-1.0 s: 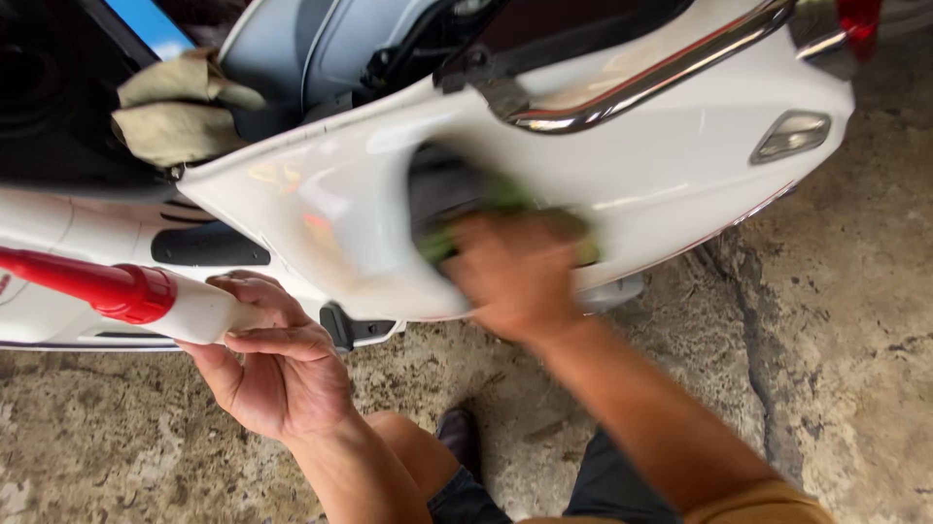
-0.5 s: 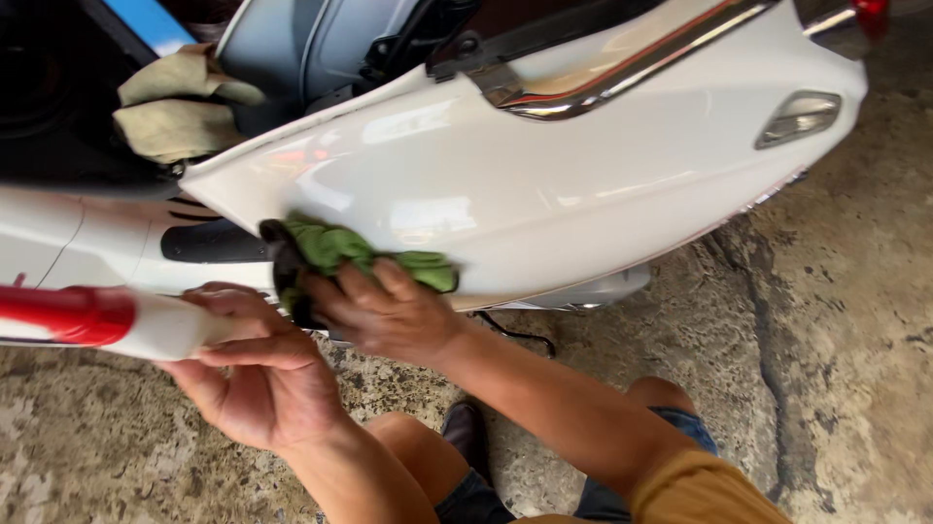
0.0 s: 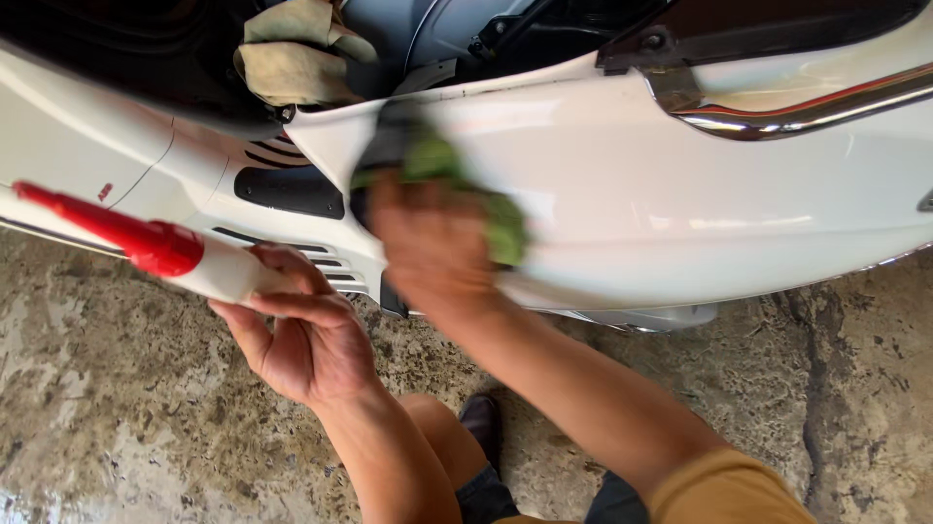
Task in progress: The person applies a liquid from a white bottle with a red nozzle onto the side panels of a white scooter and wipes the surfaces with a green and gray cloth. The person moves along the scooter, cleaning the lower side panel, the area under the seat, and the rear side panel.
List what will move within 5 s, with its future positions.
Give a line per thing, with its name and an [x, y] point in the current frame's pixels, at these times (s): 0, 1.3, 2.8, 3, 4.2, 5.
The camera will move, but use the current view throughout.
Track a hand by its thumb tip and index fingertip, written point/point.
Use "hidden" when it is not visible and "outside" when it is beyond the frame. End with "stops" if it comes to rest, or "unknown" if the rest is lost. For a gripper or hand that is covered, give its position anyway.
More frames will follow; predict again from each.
white bottle with red nozzle: [182, 255] [246, 239] [278, 240] [272, 245] [256, 246] [248, 245]
green and gray cloth: [430, 178] [431, 289] [633, 321] [780, 247] [780, 225] [641, 238]
left hand: [219, 307]/[226, 270] [265, 279]/[282, 260] [302, 286]/[313, 267] [303, 283]/[319, 272] [281, 293]/[297, 278] [267, 289]/[283, 265]
right hand: [409, 227]/[406, 183] [405, 320]/[404, 301] [596, 337]/[634, 296] [687, 303]/[777, 313] [652, 281]/[741, 264] [583, 281]/[614, 268]

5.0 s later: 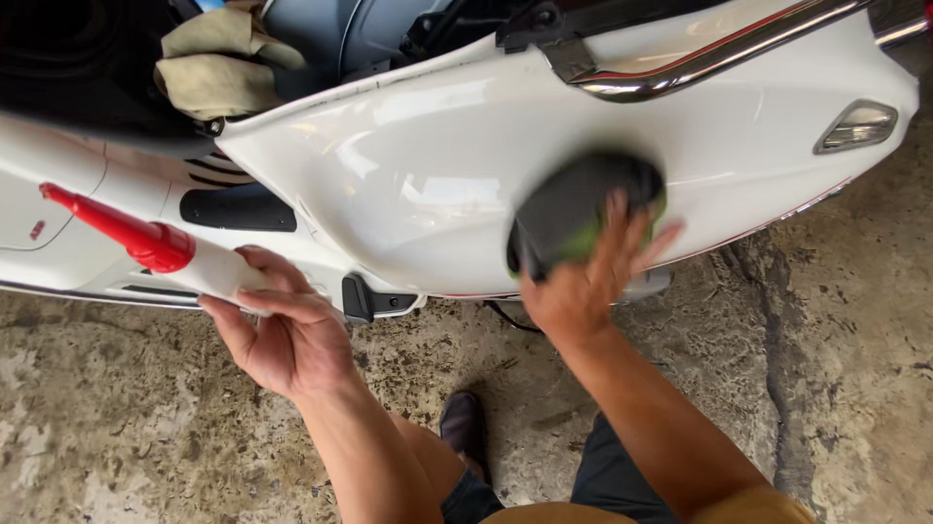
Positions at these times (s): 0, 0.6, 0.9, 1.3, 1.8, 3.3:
white bottle with red nozzle: [181, 255] [237, 238] [241, 237] [213, 239] [266, 219] [247, 247]
green and gray cloth: [580, 213] [411, 234] [505, 236] [496, 223] [555, 143] [827, 128]
left hand: [207, 298]/[221, 272] [233, 281]/[240, 231] [238, 281]/[249, 236] [224, 278]/[233, 237] [268, 261]/[278, 218] [276, 286]/[291, 265]
right hand: [531, 260]/[559, 244] [406, 276]/[394, 238] [463, 255]/[485, 239] [461, 238]/[474, 228] [513, 166]/[531, 124] [798, 146]/[859, 116]

